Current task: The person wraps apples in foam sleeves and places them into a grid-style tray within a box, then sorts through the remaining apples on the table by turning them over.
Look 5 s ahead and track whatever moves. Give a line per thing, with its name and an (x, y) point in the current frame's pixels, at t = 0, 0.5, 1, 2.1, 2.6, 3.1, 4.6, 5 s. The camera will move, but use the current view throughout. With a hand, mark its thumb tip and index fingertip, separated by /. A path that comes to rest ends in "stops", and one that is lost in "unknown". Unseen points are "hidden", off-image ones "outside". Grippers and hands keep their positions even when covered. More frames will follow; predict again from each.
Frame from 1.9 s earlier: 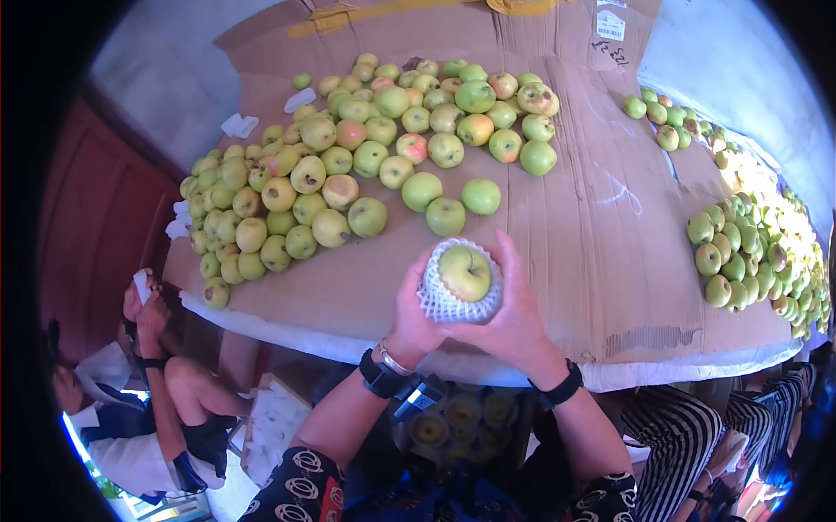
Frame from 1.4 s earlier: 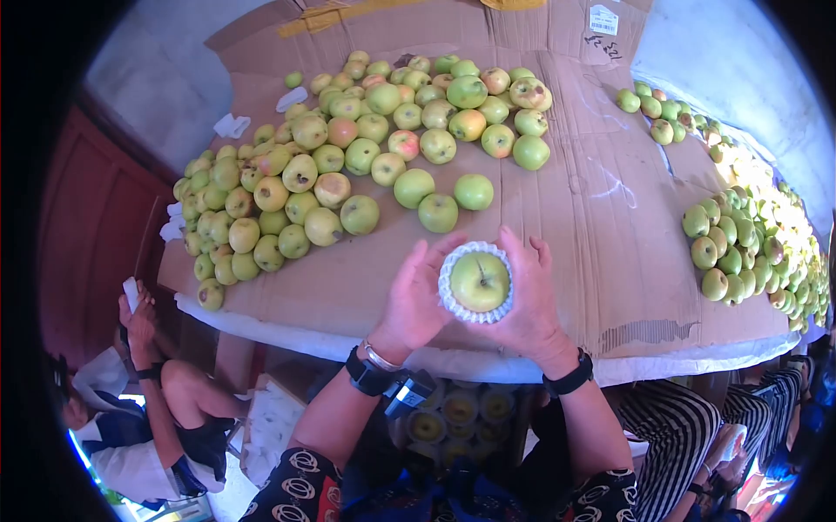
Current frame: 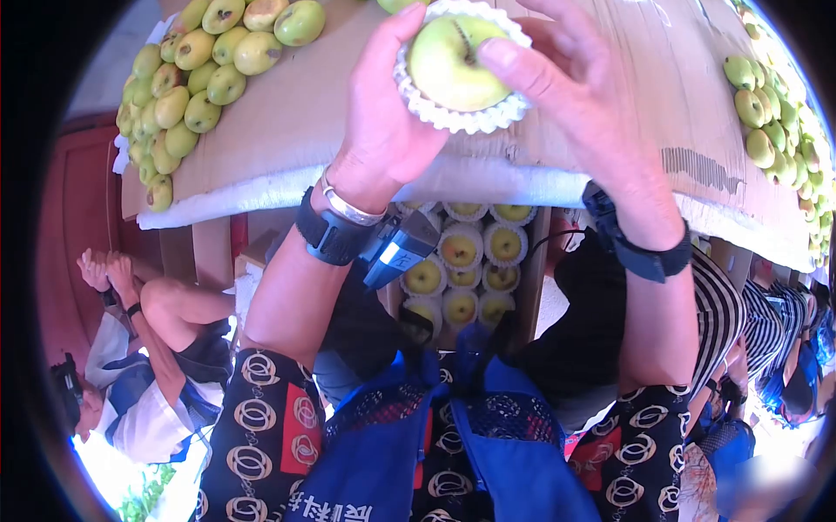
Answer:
green apple in white foam sleeve: (461, 65) (423, 183) (442, 273) (456, 283) (461, 285) stops
left hand: (391, 17)/(459, 14) (379, 92)/(462, 86) (244, 83)/(313, 63) (276, 76)/(339, 53) (294, 77)/(349, 56) (290, 71)/(345, 50) (226, 274)/(216, 269) (300, 313)/(279, 297)
right hand: (484, 57)/outside (447, 183)/(446, 120) (459, 259)/(449, 232) (459, 284)/(461, 274) (461, 289)/(475, 268) (469, 282)/(488, 268) (593, 60)/(552, 112) (531, 55)/(483, 101)

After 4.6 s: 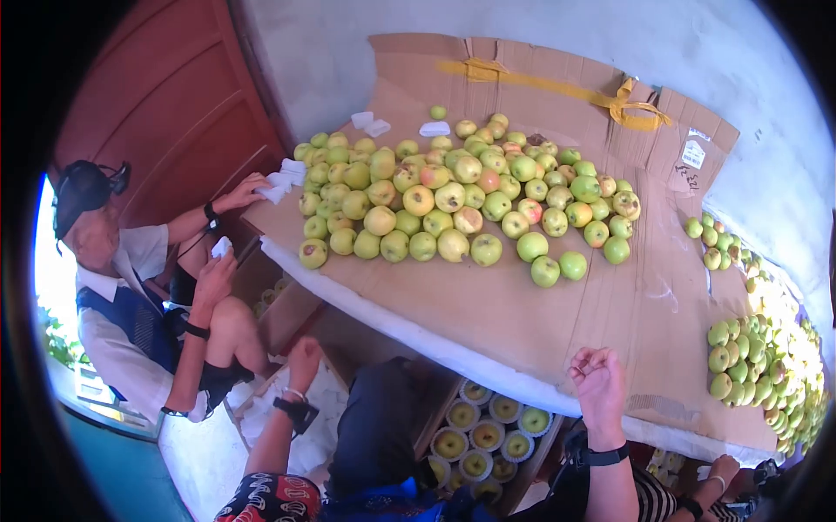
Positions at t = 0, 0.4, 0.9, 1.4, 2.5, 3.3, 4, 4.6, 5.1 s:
white foam net sleeve: hidden hidden hidden (295, 392) (570, 345) (583, 345) (570, 317) (576, 311) (593, 337)
left hand: (318, 350)/(313, 340) (333, 417)/(326, 394) (301, 407)/(296, 395) (295, 399)/(293, 386) (568, 345)/(569, 333) (575, 321)/(582, 325) (572, 329)/(574, 312) (553, 300)/(558, 295) (570, 309)/(571, 294)
right hand: (614, 351)/(596, 366) (597, 346)/(577, 357) (596, 349)/(576, 359) (592, 353)/(574, 365) (601, 341)/(581, 331) (608, 333)/(595, 331) (608, 335)/(608, 328) (600, 340)/(608, 333) (622, 331)/(625, 326)

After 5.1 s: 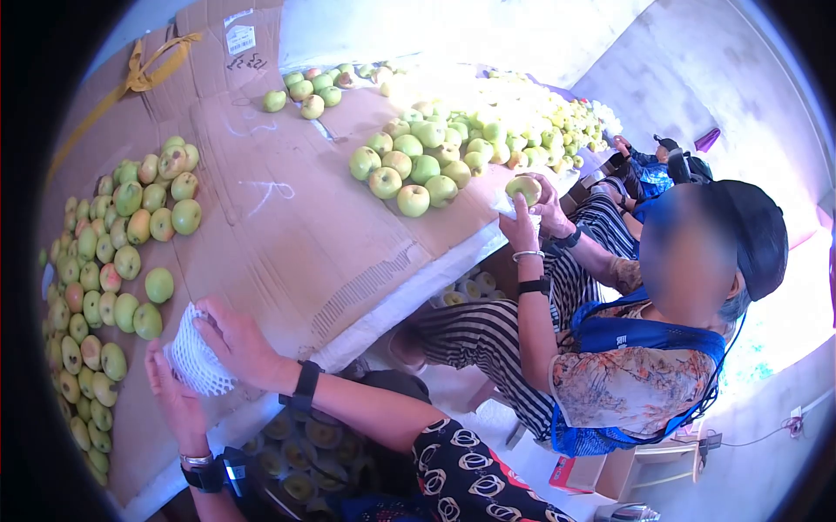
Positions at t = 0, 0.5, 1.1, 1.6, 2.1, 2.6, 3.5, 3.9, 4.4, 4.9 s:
white foam net sleeve: (197, 352) (188, 354) (188, 360) (193, 364) (207, 381) (233, 383) (116, 378) (102, 403) (120, 392) (165, 389)
green apple: (127, 312) (127, 312) (127, 312) (127, 312) (127, 312) (127, 312) (127, 312) (125, 316) (129, 295) (219, 310)
left hand: (160, 357)/(157, 334) (174, 368)/(163, 341) (167, 364)/(156, 346) (220, 384)/(167, 336) (244, 398)/(223, 353) (257, 401)/(252, 385) (116, 393)/(118, 378) (102, 412)/(101, 396) (122, 407)/(116, 394) (153, 391)/(154, 384)
right hand: (200, 324)/(201, 312) (195, 329)/(196, 303) (196, 344)/(192, 297) (195, 385)/(178, 319) (195, 399)/(176, 322) (201, 310)/(194, 296) (127, 313)/(128, 283) (123, 335)/(109, 295) (120, 320)/(118, 271) (221, 313)/(199, 297)

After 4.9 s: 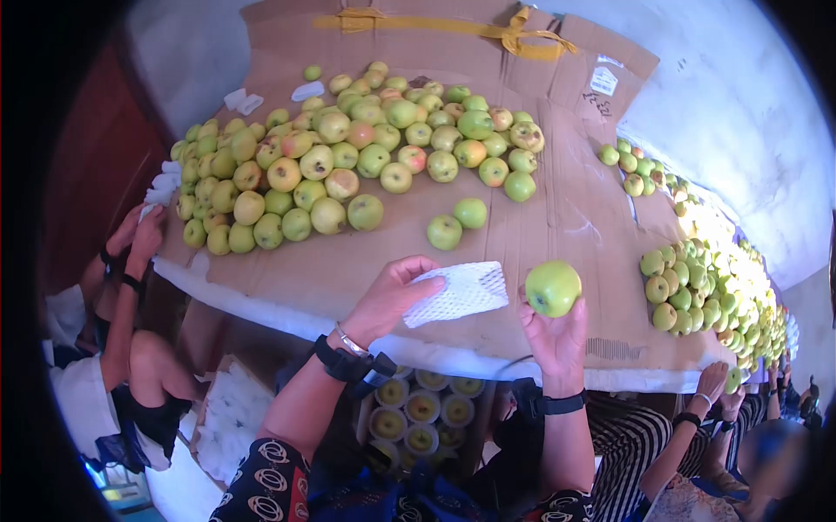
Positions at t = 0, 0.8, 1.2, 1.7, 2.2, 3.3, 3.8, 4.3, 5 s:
white foam net sleeve: (456, 292) (493, 287) (478, 267) (480, 280) (476, 291) (500, 263) (489, 249) (483, 253) (476, 259)
green apple: (553, 288) (531, 290) (506, 290) (501, 291) (497, 294) (505, 284) (483, 273) (477, 273) (465, 266)
left hand: (442, 283)/(445, 279) (464, 270)/(457, 252) (478, 283)/(482, 275) (477, 293)/(481, 280) (474, 288)/(475, 282) (497, 311)/(484, 282) (485, 290)/(472, 253) (478, 290)/(467, 257) (471, 286)/(448, 247)
right hand: (579, 300)/(554, 270) (546, 303)/(535, 272) (502, 313)/(524, 266) (504, 309)/(519, 265) (512, 309)/(511, 269) (491, 302)/(532, 270) (503, 299)/(519, 277) (500, 297)/(512, 284) (475, 310)/(506, 271)

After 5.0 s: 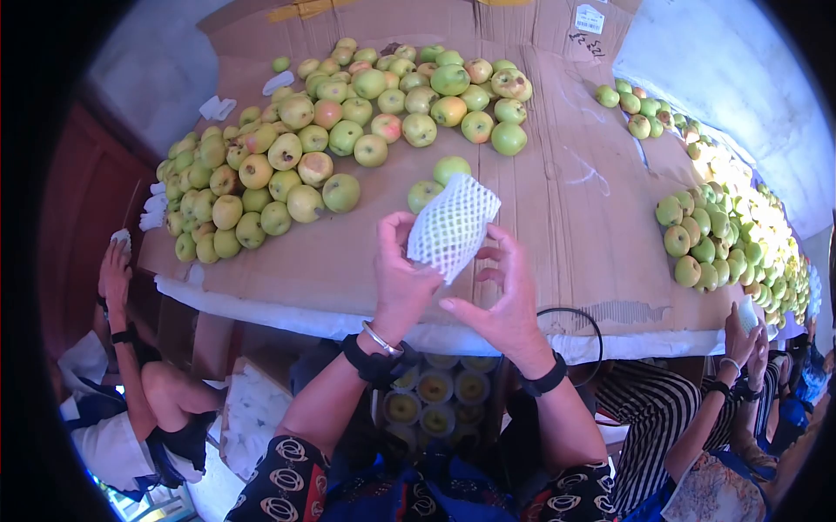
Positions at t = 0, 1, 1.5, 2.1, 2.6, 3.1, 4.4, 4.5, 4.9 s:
white foam net sleeve: (452, 227) (481, 238) (486, 251) (446, 277) (454, 281) (466, 277) (461, 288) (460, 289) (454, 281)
green apple: (444, 236) (477, 230) (478, 238) (439, 269) (443, 273) (455, 273) (466, 284) (467, 284) (458, 269)
left hand: (452, 259)/(420, 217) (470, 278)/(475, 267) (455, 275)/(447, 248) (407, 234)/(438, 226) (412, 234)/(446, 234) (427, 242)/(456, 240) (455, 255)/(471, 256) (454, 255)/(472, 250) (427, 241)/(467, 228)
right hand: (457, 286)/(488, 237) (481, 265)/(497, 229) (485, 266)/(484, 239) (453, 294)/(461, 259) (469, 299)/(484, 266) (478, 293)/(494, 258) (455, 303)/(473, 254) (461, 301)/(474, 255) (505, 266)/(493, 253)

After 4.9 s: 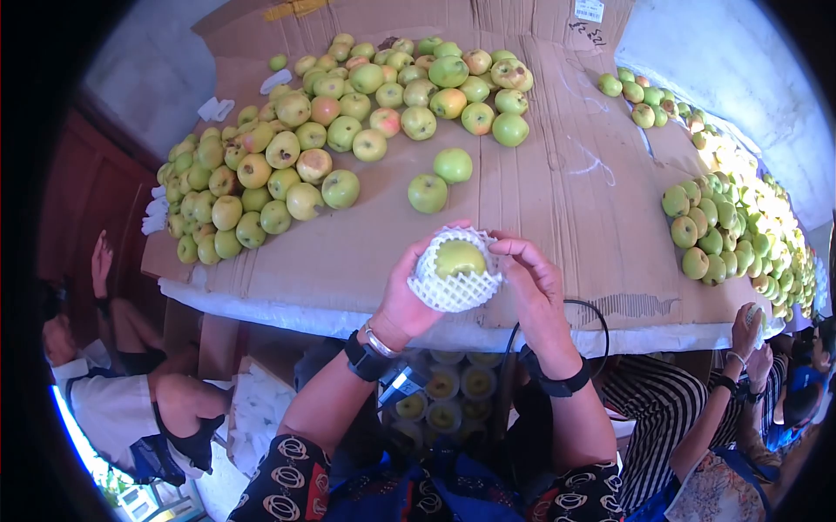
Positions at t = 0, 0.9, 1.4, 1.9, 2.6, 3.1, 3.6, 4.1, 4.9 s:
white foam net sleeve: (455, 277) (440, 269) (442, 271) (443, 266) (448, 272) (470, 271) stops
left hand: (426, 236)/(467, 222) (415, 235)/(444, 232) (419, 236)/(451, 236) (414, 238)/(442, 233) (414, 243)/(453, 230) (440, 241)/(471, 233) (470, 265)/(464, 235) (464, 263)/(459, 233) (442, 246)/(462, 237)
right hand: (507, 260)/(494, 248) (459, 300)/(470, 264) (462, 300)/(468, 276) (473, 290)/(485, 281) (428, 313)/(494, 226) (453, 299)/(499, 222) (518, 253)/(509, 217) (513, 250)/(489, 228) (484, 253)/(486, 227)

